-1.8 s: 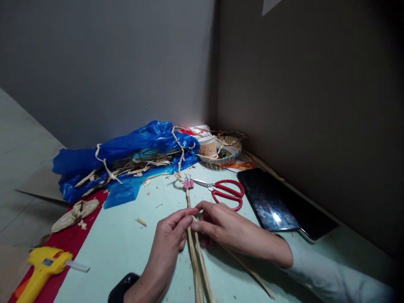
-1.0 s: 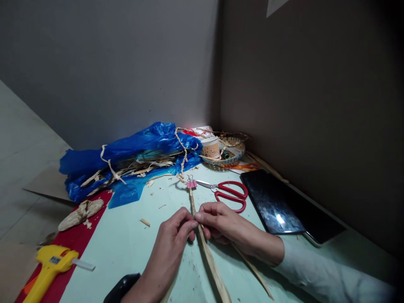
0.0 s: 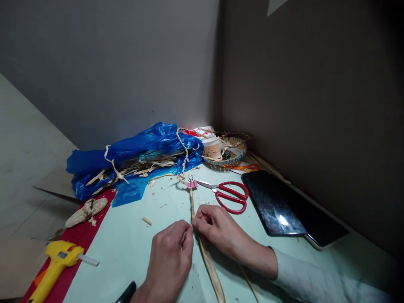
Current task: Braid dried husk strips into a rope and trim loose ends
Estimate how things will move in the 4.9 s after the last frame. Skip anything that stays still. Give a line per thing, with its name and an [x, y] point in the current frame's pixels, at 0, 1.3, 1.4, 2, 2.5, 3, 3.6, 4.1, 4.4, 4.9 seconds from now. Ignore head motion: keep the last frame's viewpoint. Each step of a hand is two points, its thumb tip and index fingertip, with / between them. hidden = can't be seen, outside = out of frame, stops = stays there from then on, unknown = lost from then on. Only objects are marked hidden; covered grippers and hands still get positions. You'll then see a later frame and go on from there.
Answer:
left hand: [191, 227]/[192, 244] [203, 223]/[201, 236] [202, 224]/[199, 240] [203, 225]/[205, 237] [201, 224]/[206, 230] [202, 227]/[198, 223] [193, 229]/[195, 245] [195, 229]/[195, 250] [202, 236]/[204, 256] [209, 258]/[214, 254]
right hand: [196, 222]/[199, 230] [202, 228]/[202, 236] [206, 230]/[205, 238] [209, 249]/[200, 249] [204, 220]/[203, 228] [202, 227]/[201, 243] [201, 228]/[202, 242] [198, 227]/[203, 241] [201, 230]/[203, 241] [197, 227]/[201, 239]

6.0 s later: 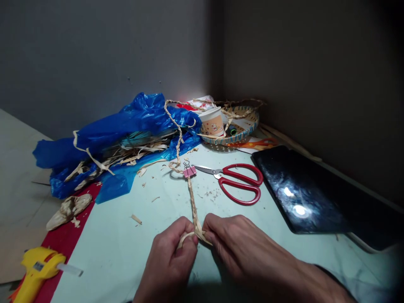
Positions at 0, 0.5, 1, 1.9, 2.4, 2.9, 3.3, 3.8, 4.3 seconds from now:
left hand: [198, 229]/[191, 247] [204, 227]/[205, 240] [198, 225]/[196, 242] [203, 230]/[206, 233] [203, 228]/[210, 228] [207, 231]/[210, 238] [205, 228]/[209, 239] [203, 230]/[203, 254] [202, 233]/[197, 257]
right hand: [209, 238]/[214, 251] [214, 239]/[215, 250] [211, 239]/[198, 237] [197, 233]/[203, 234] [199, 223]/[198, 222] [209, 211]/[209, 217] [206, 228]/[213, 237] [210, 232]/[223, 258] [214, 266]/[202, 257]

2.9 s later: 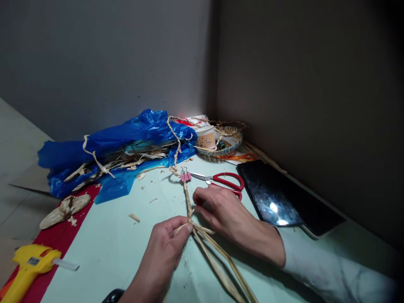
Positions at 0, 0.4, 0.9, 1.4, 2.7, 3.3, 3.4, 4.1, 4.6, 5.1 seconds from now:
left hand: [199, 221]/[200, 229] [197, 220]/[200, 230] [196, 222]/[195, 241] [194, 223]/[190, 243] [188, 247]/[196, 257] [207, 257]/[206, 258] [192, 237]/[194, 251] [196, 224]/[195, 230] [193, 229]/[187, 256] [192, 231]/[187, 252]
right hand: [201, 208]/[200, 212] [198, 219]/[203, 228] [201, 222]/[211, 243] [203, 256]/[193, 250] [193, 229]/[205, 249] [185, 230]/[195, 251] [186, 229]/[198, 251] [196, 232]/[200, 251] [199, 249]/[198, 263] [190, 245]/[199, 260]

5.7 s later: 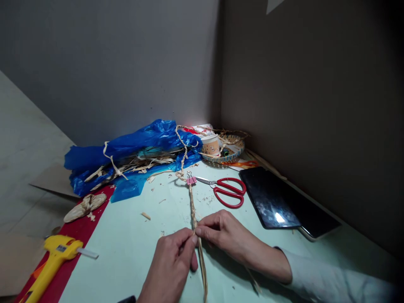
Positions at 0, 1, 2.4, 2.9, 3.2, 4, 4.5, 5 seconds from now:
braided dried husk strips: [193, 215] [193, 213] [194, 214] [191, 220] [192, 220] [194, 226] stops
left hand: [198, 233]/[195, 261] [200, 242]/[197, 273] [204, 233]/[201, 259] [202, 236]/[200, 255] [200, 240]/[195, 234] [189, 243]/[191, 261] [203, 279]/[213, 259] [207, 248]/[203, 252]
right hand: [197, 230]/[208, 246] [194, 233]/[205, 254] [207, 263]/[198, 265] [197, 239]/[198, 258] [198, 240]/[195, 250] [200, 238]/[205, 249] [200, 248]/[202, 248] [199, 246]/[199, 250]

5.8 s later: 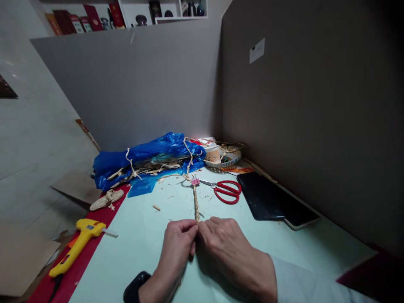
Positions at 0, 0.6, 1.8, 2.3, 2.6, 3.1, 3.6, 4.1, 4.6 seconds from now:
left hand: [202, 225]/[205, 237] [202, 226]/[203, 230] [194, 234]/[200, 244] [198, 246]/[204, 235] [202, 245]/[205, 241] [205, 225]/[203, 233] [204, 228]/[202, 237] [203, 225]/[203, 234] [205, 228]/[202, 230]
right hand: [208, 237]/[203, 239] [200, 221]/[204, 234] [199, 226]/[202, 230] [197, 226]/[200, 231] [198, 227]/[202, 228] [198, 226]/[200, 231] [204, 231]/[207, 242] [199, 243]/[201, 246] [196, 231]/[203, 246]

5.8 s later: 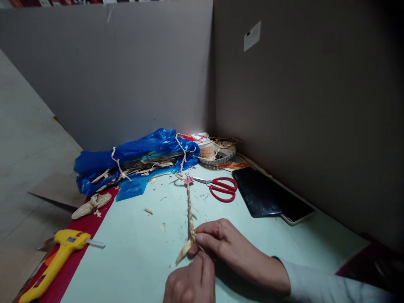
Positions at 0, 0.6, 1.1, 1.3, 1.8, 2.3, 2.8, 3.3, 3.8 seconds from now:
right hand: [196, 238]/[201, 257] [198, 241]/[202, 260] [205, 273]/[200, 273] [205, 282]/[200, 276] [196, 242]/[206, 261] [200, 243]/[216, 258] [197, 243]/[206, 266] [202, 248]/[204, 271] [203, 250]/[217, 267]

